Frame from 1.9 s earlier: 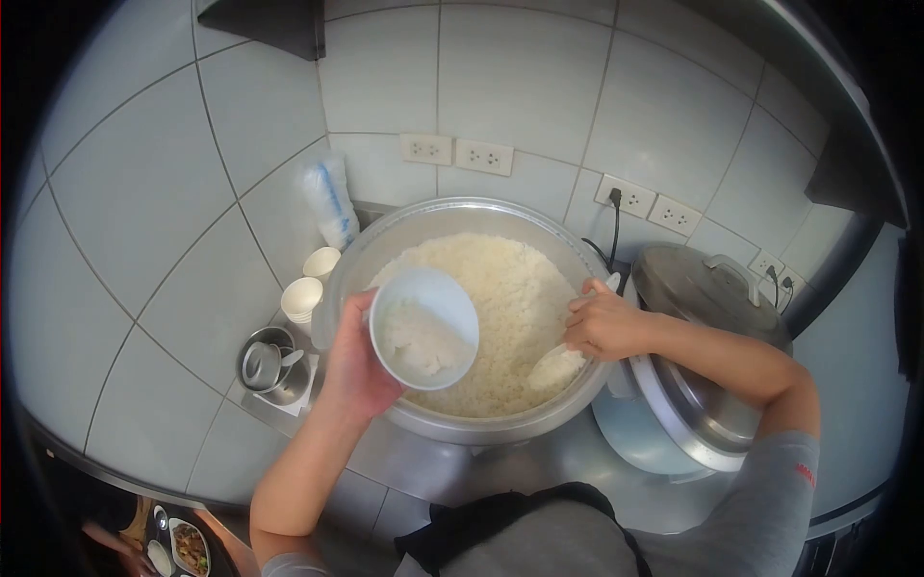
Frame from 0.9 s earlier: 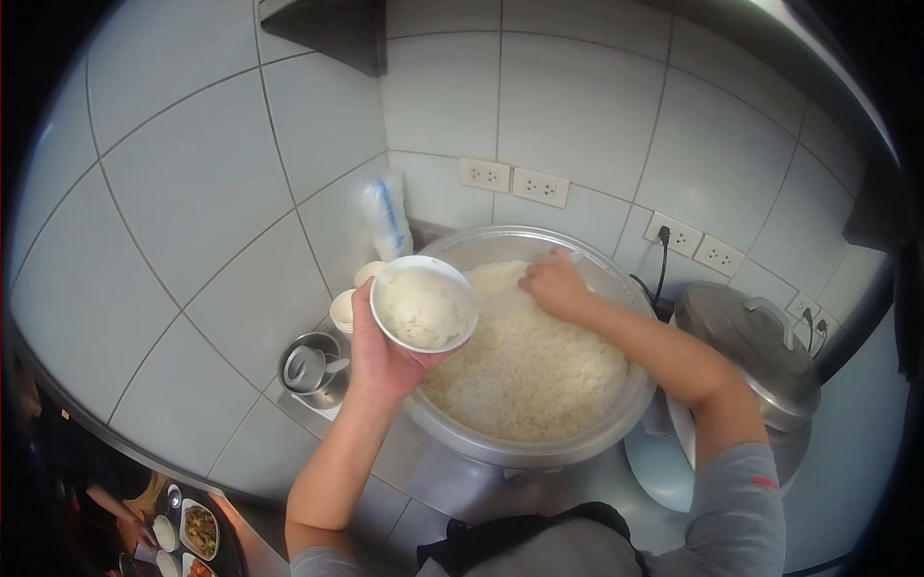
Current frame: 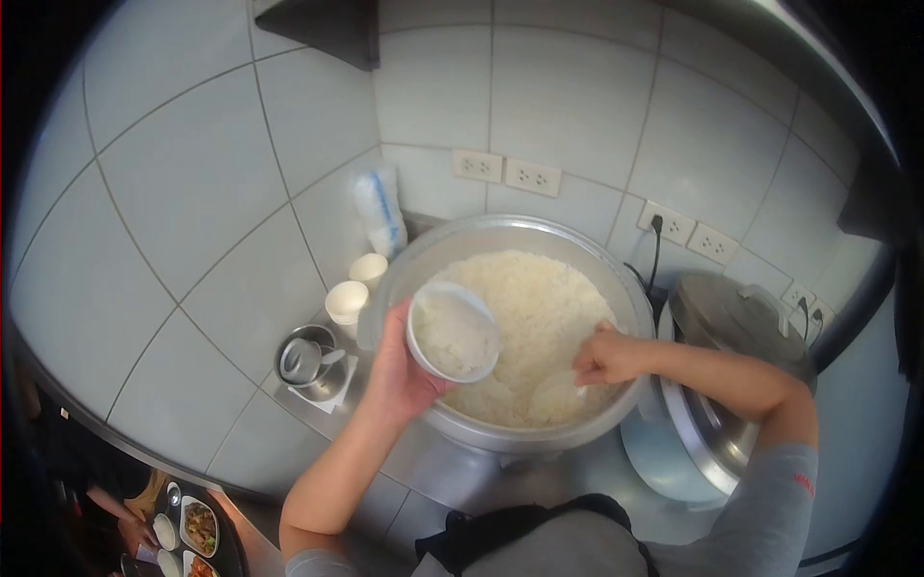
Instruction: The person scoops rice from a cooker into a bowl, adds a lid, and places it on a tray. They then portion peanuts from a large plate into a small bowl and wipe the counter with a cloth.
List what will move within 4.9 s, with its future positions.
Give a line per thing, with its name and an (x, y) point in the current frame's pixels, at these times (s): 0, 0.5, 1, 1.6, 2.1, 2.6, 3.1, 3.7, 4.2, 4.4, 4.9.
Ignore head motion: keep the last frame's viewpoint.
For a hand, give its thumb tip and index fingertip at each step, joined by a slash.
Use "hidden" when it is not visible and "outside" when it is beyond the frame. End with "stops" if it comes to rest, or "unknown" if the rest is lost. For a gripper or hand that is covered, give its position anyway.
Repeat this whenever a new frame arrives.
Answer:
white rice bowl: (453, 333) (463, 310) (439, 316) (417, 324) (486, 344) (482, 322) (453, 365) (341, 458) outside outside outside
white plastic rice paddle: (563, 387) (474, 291) (466, 308) (559, 300) (591, 345) (523, 264) (480, 291) (426, 363) (355, 476) (332, 510) (382, 457)
left hand: (402, 299)/(452, 299) (420, 279)/(466, 276) (387, 279)/(436, 270) (340, 304)/(403, 280) (404, 307)/(464, 296) (429, 292)/(481, 289) (394, 319)/(451, 313) (279, 428)/(326, 375) (256, 514)/(292, 467) (249, 537)/(282, 499) outside/(237, 569)
right hand: (581, 385)/(594, 377) (540, 330)/(501, 302) (530, 336)/(487, 302) (578, 296)/(578, 294) (591, 383)/(597, 381) (569, 291)/(555, 280) (555, 331)/(507, 295) (487, 422)/(459, 373) (420, 541)/(379, 513) (391, 575)/(368, 558) (412, 518)/(388, 489)

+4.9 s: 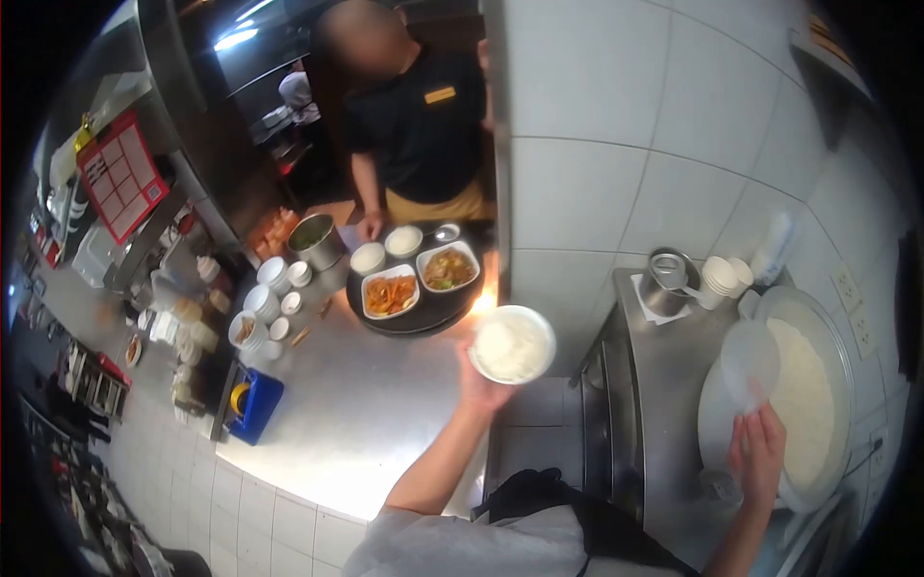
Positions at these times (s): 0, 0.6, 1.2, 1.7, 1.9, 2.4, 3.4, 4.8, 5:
white rice bowl: (513, 345) (354, 351) (397, 220) stops
white plastic rice paddle: (751, 369) (696, 392) (677, 272) (676, 278) (676, 278) (676, 278) (676, 278) hidden hidden
steel rice cooker lid: hidden hidden hidden hidden hidden (866, 449) (811, 371) hidden hidden
left hand: (466, 332)/(508, 319) (342, 365)/(350, 355) (557, 387)/(561, 376) (572, 403)/(574, 394) (577, 450)/(578, 447) (558, 458)/(554, 458) (579, 425)/(576, 423) outside (298, 542)/(300, 543)
right hand: (754, 412)/(748, 386) (703, 429)/(712, 401) (695, 265)/(698, 267) unknown

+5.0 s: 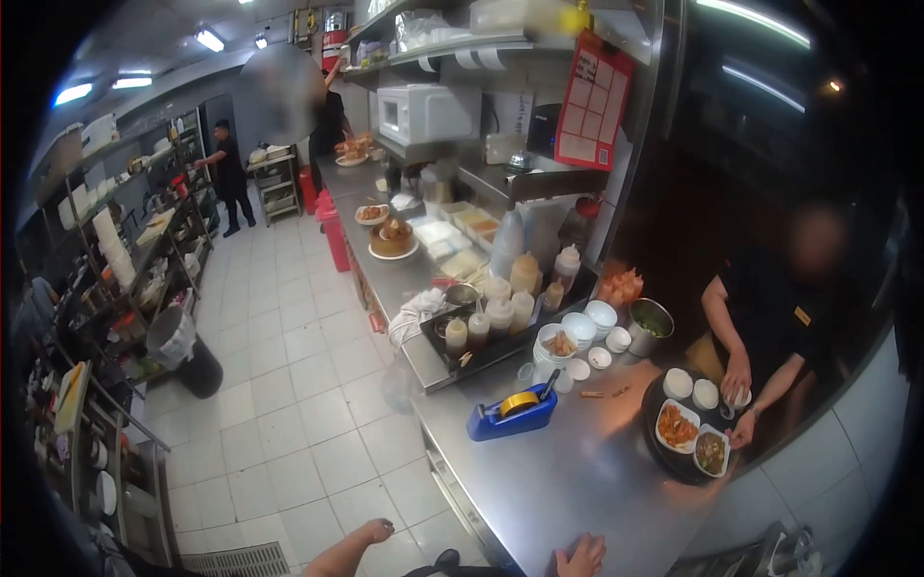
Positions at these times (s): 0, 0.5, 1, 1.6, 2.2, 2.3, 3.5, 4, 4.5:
white cloth: (416, 314) (416, 314) (416, 314) (426, 306) (444, 319) stops
left hand: (393, 527)/(387, 524) (342, 518)/(345, 518) (299, 412)/(301, 412) (334, 277)/(339, 278) (378, 221)/(382, 226) (383, 227)/(389, 233) (364, 236)/(376, 239) (363, 254)/(372, 242) (366, 242)/(380, 248)
right hand: (555, 554)/(587, 534) (420, 482)/(421, 457) (357, 340)/(362, 324) (400, 296)/(403, 295) (396, 257)/(406, 260) (403, 248)/(411, 253) (393, 243)/(401, 252) (405, 265)/(417, 262) (412, 287)/(422, 282)

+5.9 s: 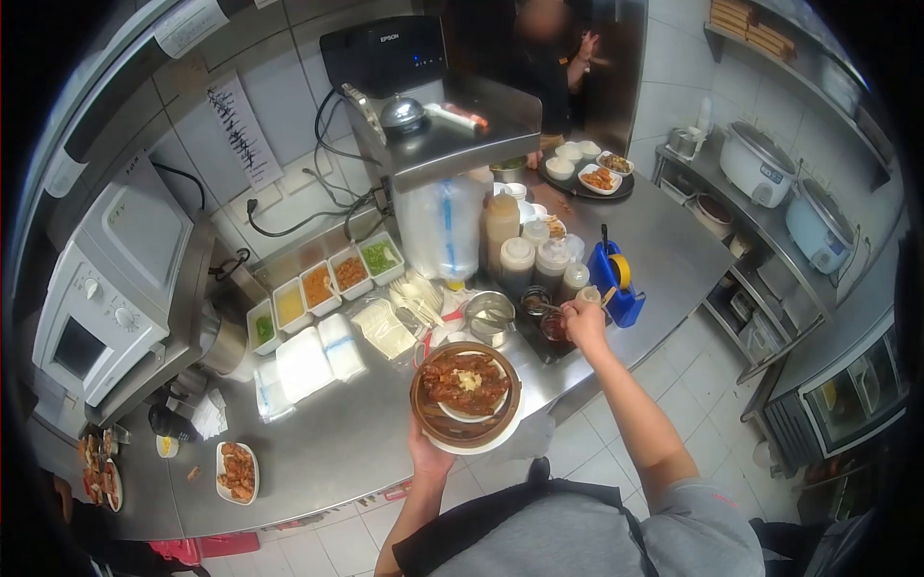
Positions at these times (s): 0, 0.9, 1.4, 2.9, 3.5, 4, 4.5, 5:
bamboo steamer of food on white plate: hidden (449, 398) (450, 397) (478, 398) (487, 395) (492, 392) (484, 397) (444, 403)
small metal sauce spoon: (557, 313) (459, 386) (486, 351) (564, 323) (579, 327) (524, 367) (566, 329) hidden
right hand: (565, 308)/(561, 310) (495, 380)/(486, 382) (512, 363)/(498, 357) (578, 325)/(581, 325) (611, 319)/(606, 331) (560, 352)/(553, 359) (605, 324)/(596, 333) (536, 301)/(550, 277)

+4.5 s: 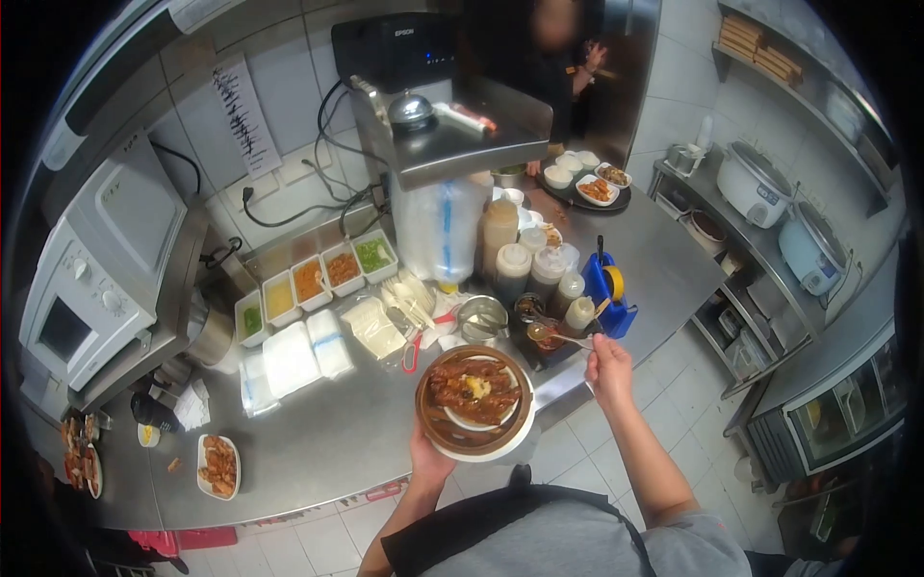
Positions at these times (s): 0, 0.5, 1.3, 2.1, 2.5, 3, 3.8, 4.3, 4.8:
bamboo steamer of food on white plate: (474, 402) (434, 407) (391, 420) (388, 400) (388, 399) (389, 402) (403, 425) (416, 456) (605, 324)
squeeze bottle of dark sauce: (511, 273) (511, 273) (516, 271) (476, 378) (457, 366) (488, 241) (513, 264) stops
left hand: (420, 412)/(443, 393) (398, 429)/(412, 406) (344, 446)/(366, 422) (343, 426)/(362, 400) (346, 424)/(365, 399) (343, 427)/(359, 403) (337, 438)/(363, 419) (262, 479)/(290, 470) (227, 491)/(229, 479)
right hand: (599, 335)/(589, 344) (532, 309)/(546, 286) (501, 277)/(531, 250) (433, 391)/(409, 353) (414, 402)/(390, 355) (468, 247)/(484, 188) (435, 337)/(416, 351) (457, 423)/(436, 427) (657, 327)/(638, 313)

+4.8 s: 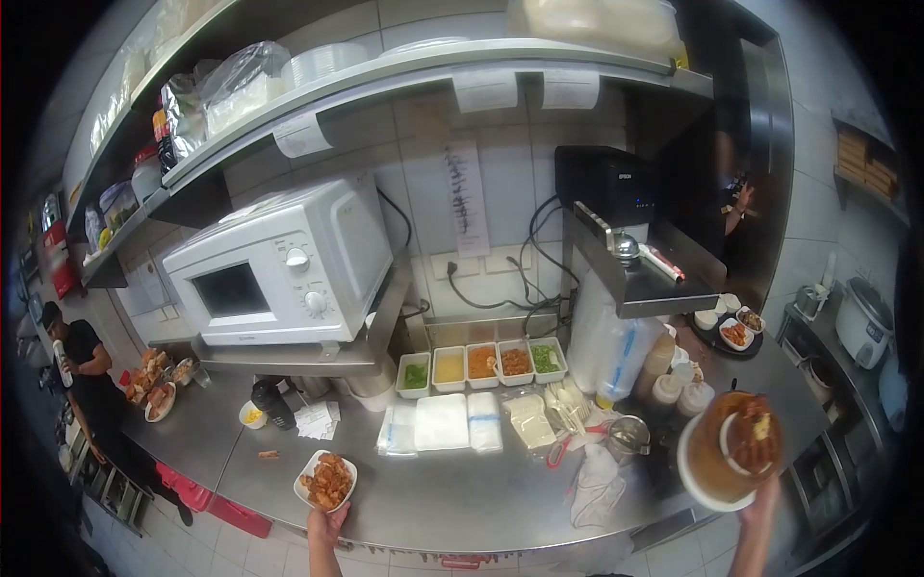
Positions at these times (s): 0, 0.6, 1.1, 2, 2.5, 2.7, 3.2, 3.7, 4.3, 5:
bamboo steamer of food on white plate: (732, 449) (793, 398) (775, 385) (741, 361) stops
white dish of fried chicken: (326, 480) (471, 477) (586, 448) (737, 376) (747, 376) (779, 360) (791, 384) (783, 376) (789, 378) hidden
left hand: (324, 502)/(330, 493) (466, 518)/(464, 503) unknown
right hand: (767, 456)/(756, 444) (813, 411)/(806, 402) unknown

